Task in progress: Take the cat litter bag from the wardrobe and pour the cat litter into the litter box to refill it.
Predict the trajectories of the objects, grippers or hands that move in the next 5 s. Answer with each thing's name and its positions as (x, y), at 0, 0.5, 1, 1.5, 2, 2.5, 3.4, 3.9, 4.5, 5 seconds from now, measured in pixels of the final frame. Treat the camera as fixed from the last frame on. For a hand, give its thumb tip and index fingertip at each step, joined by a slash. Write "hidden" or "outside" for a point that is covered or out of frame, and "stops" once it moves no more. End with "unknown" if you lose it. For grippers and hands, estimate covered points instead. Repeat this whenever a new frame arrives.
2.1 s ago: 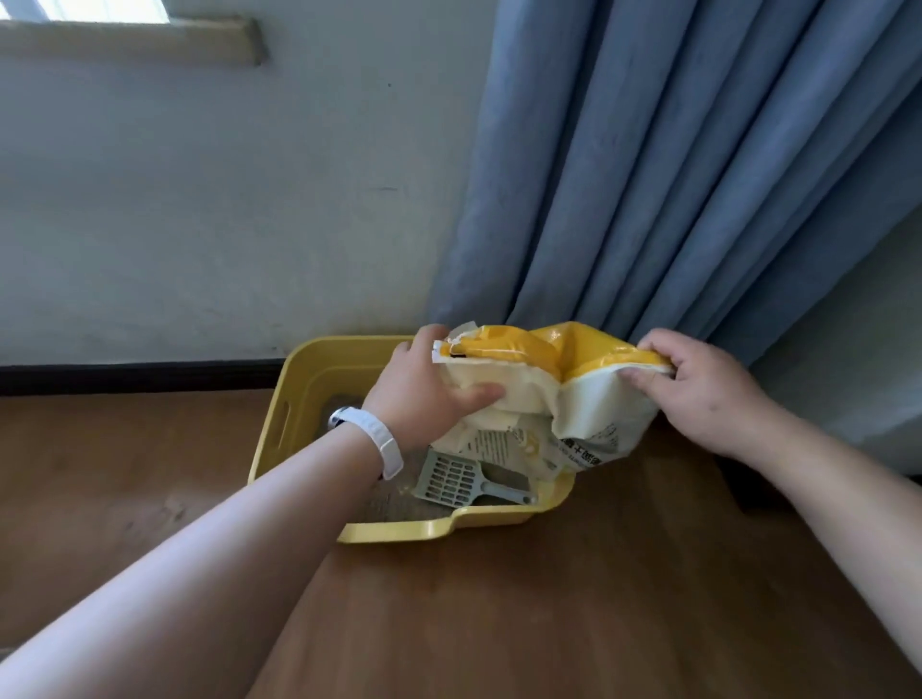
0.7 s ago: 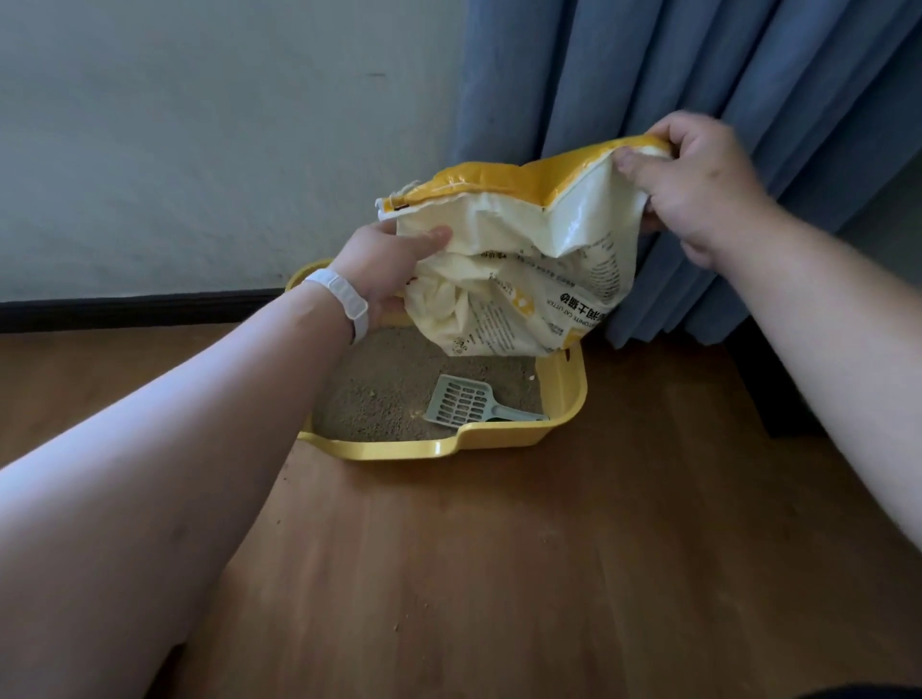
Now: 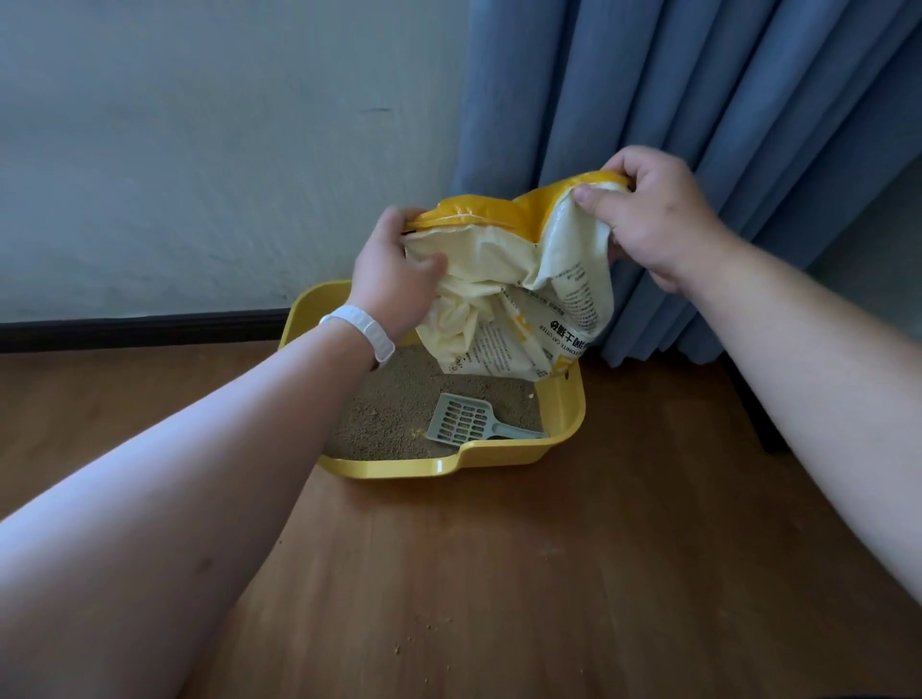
cream and yellow cat litter bag: (511, 285) (517, 237) (498, 248) (500, 244) (504, 234) (515, 238) (519, 234) (483, 234) (461, 237) (470, 232)
left hand: (436, 252)/(427, 212) (440, 190)/(436, 155) (429, 193)/(419, 156) (417, 190)/(412, 171) (431, 170)/(403, 157) (450, 207)/(422, 204) (451, 217)/(424, 219) (415, 228)/(400, 243) (381, 244)/(385, 275) (395, 250)/(401, 269)
right hand: (573, 187)/(594, 192) (614, 200)/(601, 201) (559, 288)/(543, 276) (563, 261)/(563, 245) (583, 238)/(579, 221) (602, 231)/(593, 212) (601, 203)/(591, 193) (562, 198)/(554, 191) (531, 198)/(526, 191) (548, 193)/(539, 183)

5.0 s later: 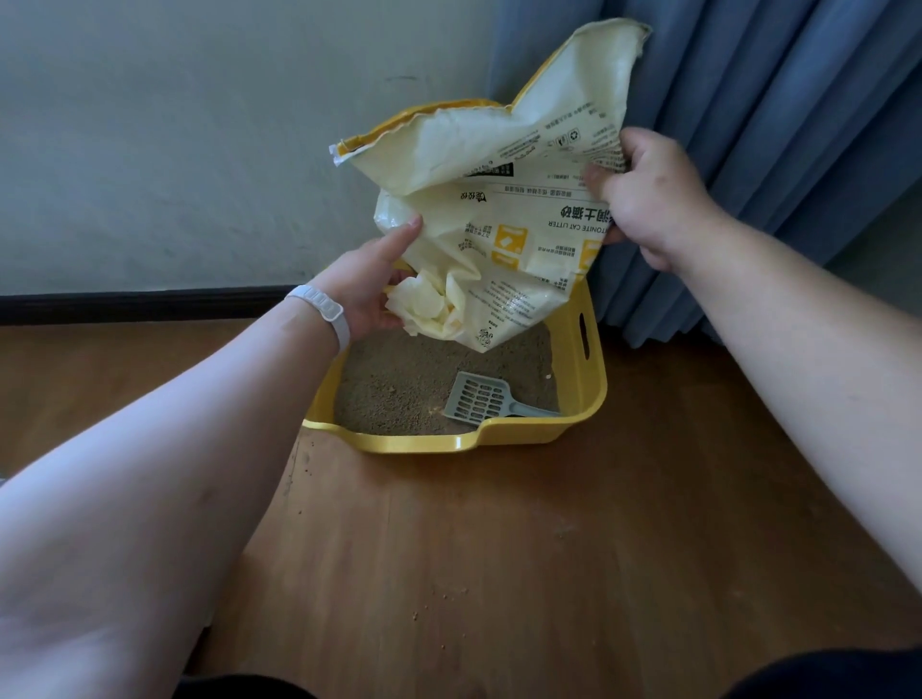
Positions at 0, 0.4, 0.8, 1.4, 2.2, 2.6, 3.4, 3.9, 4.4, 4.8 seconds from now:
cream and yellow cat litter bag: (500, 205) (517, 197) (537, 188) (566, 211) (533, 256) (582, 204) (589, 211) (581, 218) (578, 235) (575, 244)
left hand: (424, 222)/(427, 243) (437, 224)/(441, 250) (449, 231)/(450, 236) (482, 183)/(472, 220) (513, 186)/(503, 217) (485, 182)/(480, 194) (466, 203)/(444, 233) (445, 227)/(430, 256) (446, 260)/(432, 279) (449, 266)/(445, 278)
right hand: (582, 164)/(574, 154) (612, 157)/(607, 148) (636, 171)/(628, 154) (628, 237)/(642, 224) (549, 220)/(545, 208) (633, 157)/(628, 156) (647, 157)/(650, 147) (640, 161)/(637, 157) (635, 182)/(623, 182) (630, 184)/(625, 183)

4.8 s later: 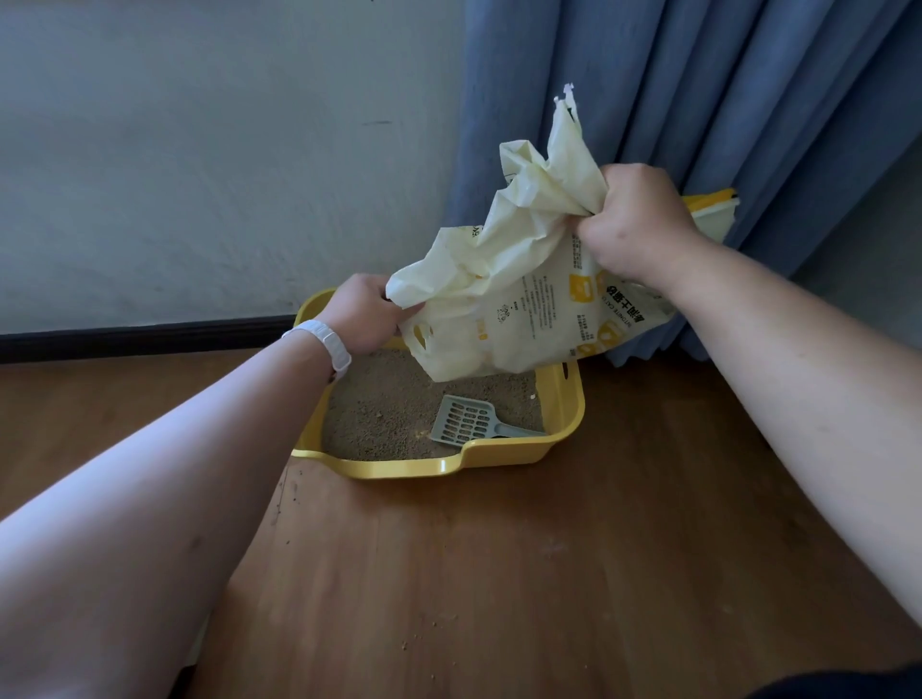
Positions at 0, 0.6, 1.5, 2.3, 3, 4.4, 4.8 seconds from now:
cream and yellow cat litter bag: (540, 271) (544, 274) (518, 278) (547, 275) (648, 271) (522, 277) (533, 243)
left hand: (424, 295)/(420, 306) (428, 302)/(427, 312) (403, 324)/(403, 327) (431, 320)/(430, 326) (512, 302)/(512, 314) (411, 189)/(422, 209) (434, 120)/(423, 147)
right hand: (586, 215)/(582, 214) (584, 211)/(577, 209) (557, 205)/(551, 205) (591, 197)/(582, 196) (717, 191)/(703, 192) (607, 268)/(615, 246) (647, 231)/(706, 188)

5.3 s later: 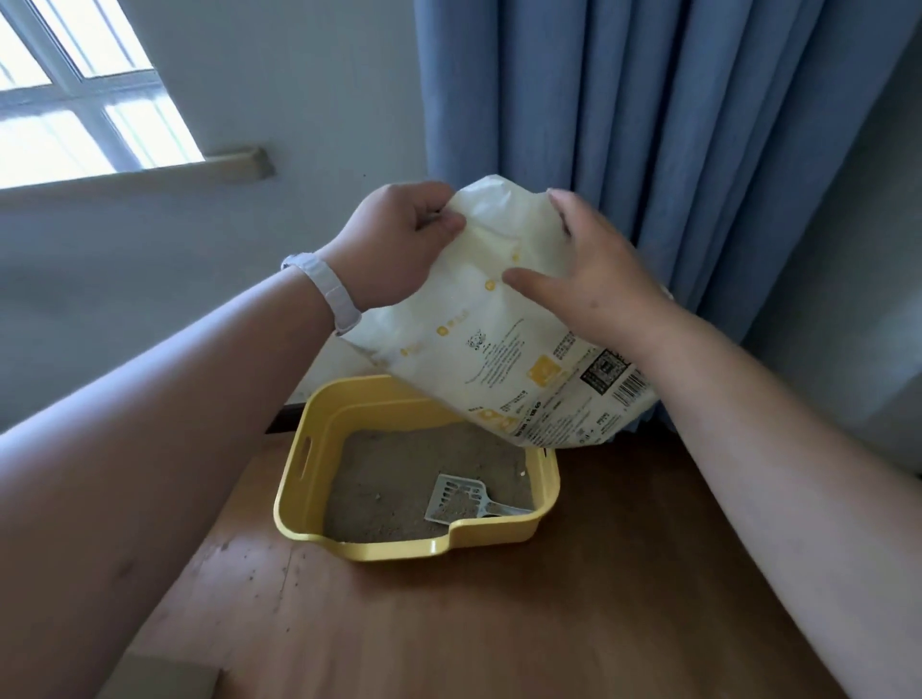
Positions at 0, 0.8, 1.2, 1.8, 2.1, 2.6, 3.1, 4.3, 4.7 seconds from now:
cream and yellow cat litter bag: (497, 324) (541, 348) (560, 333) (409, 287) (221, 299) (35, 387) (101, 394) (128, 397) (128, 397)
left hand: (452, 218)/(436, 244) (433, 281)/(387, 239) (448, 344)/(439, 332) (268, 216)/(263, 212) (58, 220)/(44, 218) outside (4, 349)/(3, 350) (134, 366)/(138, 321) (187, 399)/(197, 345)
right hand: (504, 270)/(544, 192) (594, 230)/(604, 255) (625, 205)/(655, 252) (483, 150)/(500, 185) (322, 184)/(345, 219) (139, 289)/(156, 300) (164, 332)/(182, 343) (193, 367)/(218, 342) (261, 393)/(286, 365)

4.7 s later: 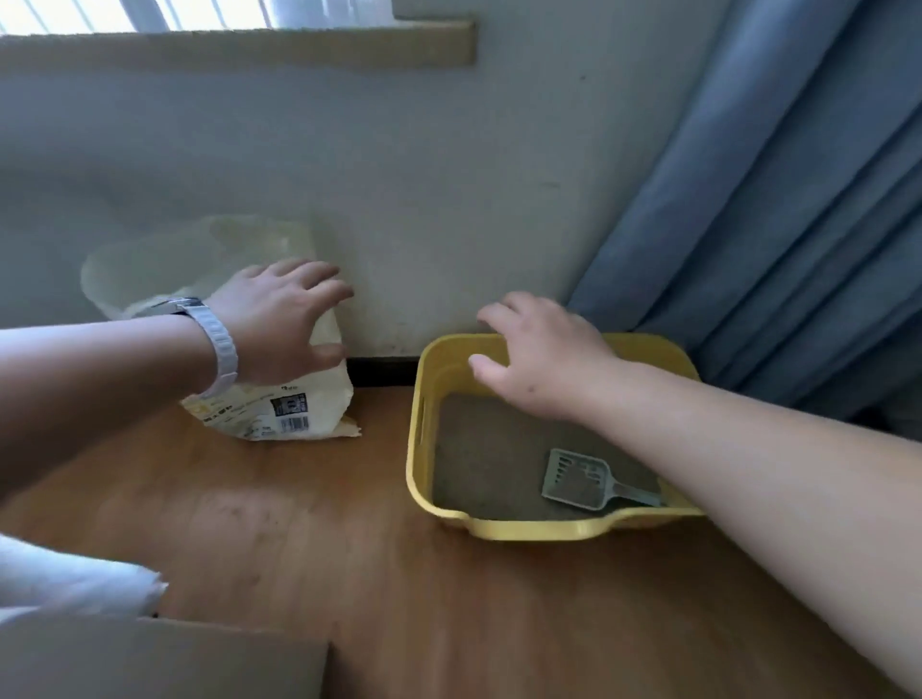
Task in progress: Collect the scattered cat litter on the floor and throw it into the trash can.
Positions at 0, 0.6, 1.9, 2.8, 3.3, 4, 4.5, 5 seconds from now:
left hand: (357, 347)/(359, 280) (652, 522)/(622, 433) outside outside outside outside outside/(585, 693) outside
right hand: (467, 350)/(478, 316) (727, 516)/(696, 462) outside outside outside/(600, 685) outside outside outside

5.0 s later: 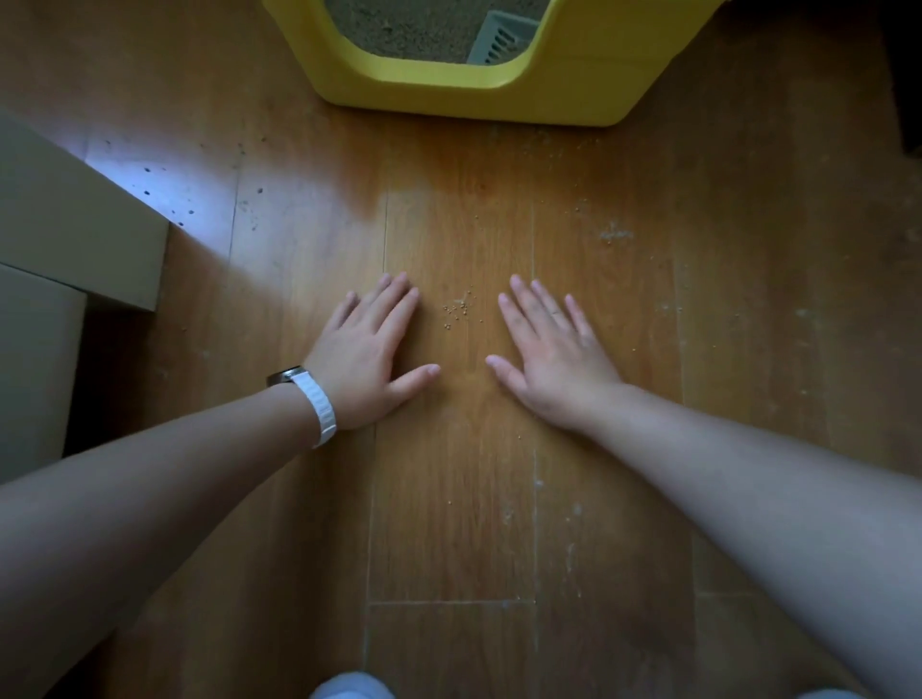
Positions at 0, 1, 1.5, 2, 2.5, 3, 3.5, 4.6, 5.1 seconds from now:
left hand: (437, 365)/(412, 285) (375, 270)/(400, 267) (331, 241)/(391, 252) (342, 250)/(398, 264) (353, 258)/(408, 278) (328, 261)/(391, 278) (332, 257)/(398, 275) (352, 253)/(415, 275) (351, 255)/(412, 276)
right hand: (490, 354)/(505, 287) (470, 332)/(486, 286) (444, 324)/(460, 301) (471, 304)/(466, 306) (431, 300)/(428, 306) (471, 341)/(492, 299) (439, 340)/(463, 285) (473, 317)/(463, 317) (460, 299)/(457, 290)

